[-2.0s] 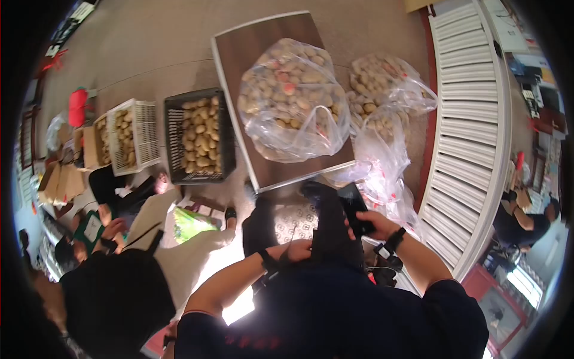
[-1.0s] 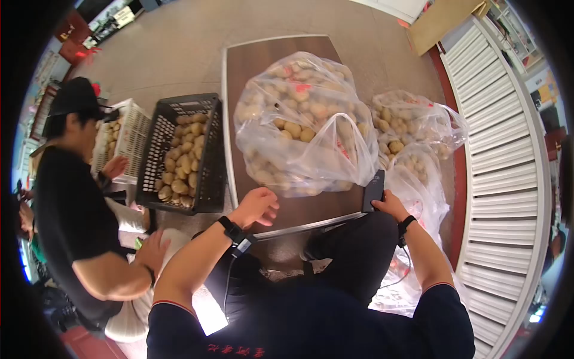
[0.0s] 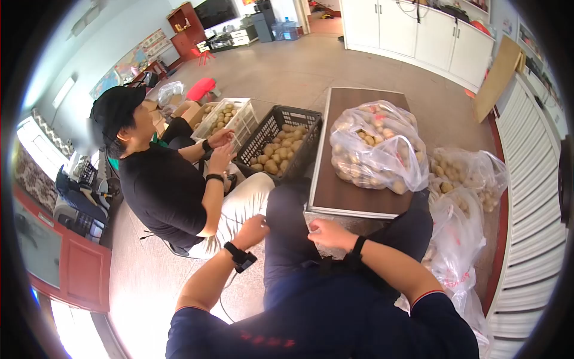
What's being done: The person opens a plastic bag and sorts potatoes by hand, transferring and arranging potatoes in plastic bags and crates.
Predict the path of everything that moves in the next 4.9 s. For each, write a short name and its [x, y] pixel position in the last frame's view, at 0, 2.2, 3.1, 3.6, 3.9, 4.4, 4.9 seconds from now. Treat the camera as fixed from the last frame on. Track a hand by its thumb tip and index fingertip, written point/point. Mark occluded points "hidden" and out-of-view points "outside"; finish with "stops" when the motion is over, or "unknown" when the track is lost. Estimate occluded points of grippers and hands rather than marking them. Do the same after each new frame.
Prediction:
left hand: [265, 227]/[264, 220] [372, 198]/[374, 199] [359, 184]/[359, 184] [355, 159]/[355, 161] [357, 149]/[357, 152] [339, 144]/[340, 146] [343, 137]/[344, 139]
right hand: [310, 236]/[311, 229] [417, 213]/[415, 215] [422, 160]/[422, 160] [441, 216]/[442, 217] [402, 273]/[403, 274] [400, 262]/[403, 266] [401, 214]/[406, 213]

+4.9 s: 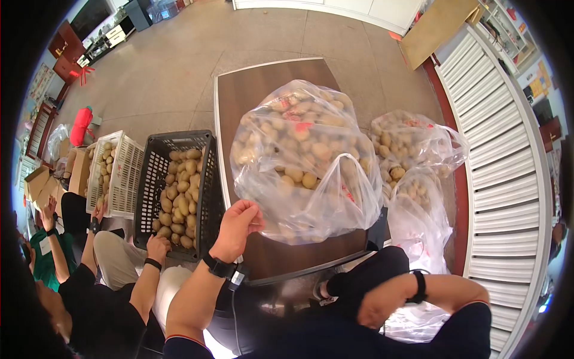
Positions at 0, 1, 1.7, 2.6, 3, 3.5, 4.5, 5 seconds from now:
large clear plastic bag of potatoes: [307, 168] [309, 170] [301, 176] [291, 183] [285, 186] [289, 192] [285, 184] [283, 191]
left hand: [255, 206]/[257, 208] [301, 245]/[311, 218] [297, 270]/[304, 254] [297, 297]/[304, 289] [297, 290]/[303, 285] [283, 265]/[291, 246] [252, 226]/[231, 202] [225, 200]/[221, 201]
right hand: [372, 330]/[377, 323] [285, 258]/[280, 249] [358, 165]/[360, 150] [344, 153]/[339, 147] [343, 159]/[343, 154] [346, 168]/[360, 160] [282, 127]/[282, 118] [296, 166]/[299, 156]

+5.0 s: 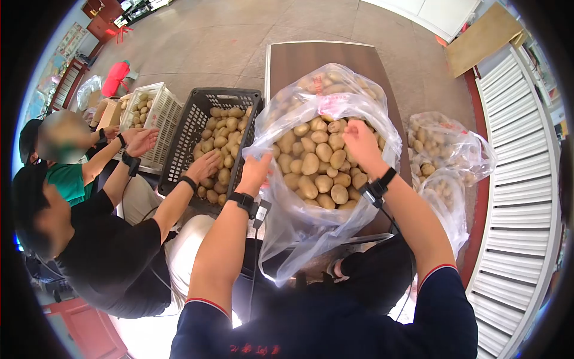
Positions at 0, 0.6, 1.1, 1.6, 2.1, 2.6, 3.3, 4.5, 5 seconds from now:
left hand: [269, 154]/[263, 156] [294, 187]/[293, 184] [283, 188]/[280, 185] [265, 172]/[268, 171] [238, 158]/[241, 156] [221, 192]/[224, 186] [258, 300]/[261, 298] [242, 297]/[247, 291] [316, 335]/[316, 332]
right hand: [346, 133]/[349, 125] [344, 215]/[344, 199] [336, 246]/[338, 239] [303, 290]/[303, 283] [301, 279]/[301, 271] [307, 278]/[305, 268] [399, 277]/[396, 274] [382, 283]/[376, 279] [424, 347]/[421, 337]

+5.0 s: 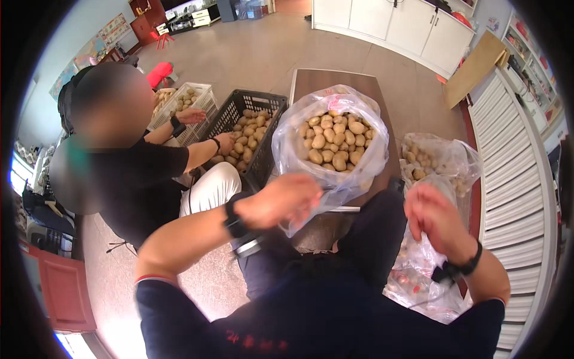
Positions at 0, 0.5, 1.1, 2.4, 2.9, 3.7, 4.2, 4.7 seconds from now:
potato: hidden [337, 153] [341, 151] [247, 146] [237, 148] hidden hidden hidden
potato: hidden hidden hidden hidden hidden [329, 150] [311, 154] [280, 143]
left hand: [318, 192]/[318, 198] [313, 168]/[314, 159] [314, 173]/[313, 168] [244, 139]/[244, 140] [234, 141]/[237, 146] [282, 138]/[283, 139] [310, 145]/[314, 151] [280, 135]/[281, 136]
right hand: [417, 206]/[410, 198] [335, 158]/[341, 149] [346, 152]/[346, 143] [336, 162]/[338, 160] [328, 168]/[336, 165] [333, 146]/[327, 149] [320, 144]/[317, 155] [350, 153]/[352, 148]

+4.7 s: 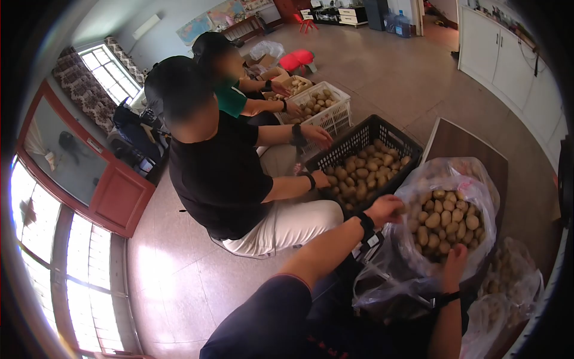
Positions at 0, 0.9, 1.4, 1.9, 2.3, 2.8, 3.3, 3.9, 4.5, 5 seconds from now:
potato: [398, 209] [358, 187] hidden hidden hidden hidden hidden hidden hidden hidden
potato: hidden hidden [456, 249] [430, 241] [422, 244] [399, 202] [364, 189] hidden hidden hidden
potato: hidden hidden hidden hidden hidden hidden hidden [437, 249] [428, 236] [411, 222]
left hand: [402, 202]/[403, 201] [357, 183]/[356, 182] [358, 184]/[358, 184] [421, 225]/[418, 222] [427, 241]/[425, 241] [397, 195]/[399, 197] [360, 187]/[359, 185] [366, 187]/[365, 186] [424, 228]/[421, 229] [416, 218]/[418, 218]
right hand: [453, 251]/[458, 246] [453, 261]/[459, 248] [452, 251]/[463, 241] [433, 247]/[429, 243] [426, 247]/[420, 251] [432, 252]/[438, 242] [432, 251]/[433, 237] [430, 256]/[435, 244] [430, 243]/[434, 231] [429, 240]/[433, 236]

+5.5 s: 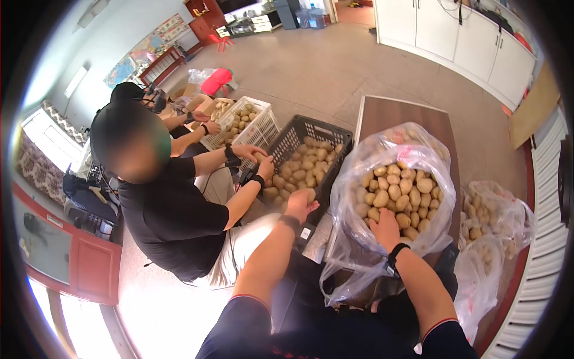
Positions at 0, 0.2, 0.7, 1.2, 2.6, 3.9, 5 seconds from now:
potato: [375, 215] [379, 216] [385, 218] [365, 225] hidden hidden hidden
potato: hidden hidden hidden hidden hidden [369, 228] [299, 194]
left hand: [313, 196]/[311, 188] [307, 197]/[304, 191] [310, 184]/[314, 189] [368, 212]/[369, 216] [302, 194]/[301, 194] [374, 229]/[374, 227] [298, 192]/[298, 188]
right hand: [370, 221]/[380, 212] [379, 219]/[384, 212] [387, 221]/[388, 214] [373, 220]/[370, 222] [395, 245]/[401, 242] [372, 232]/[373, 229] [397, 230]/[406, 218]

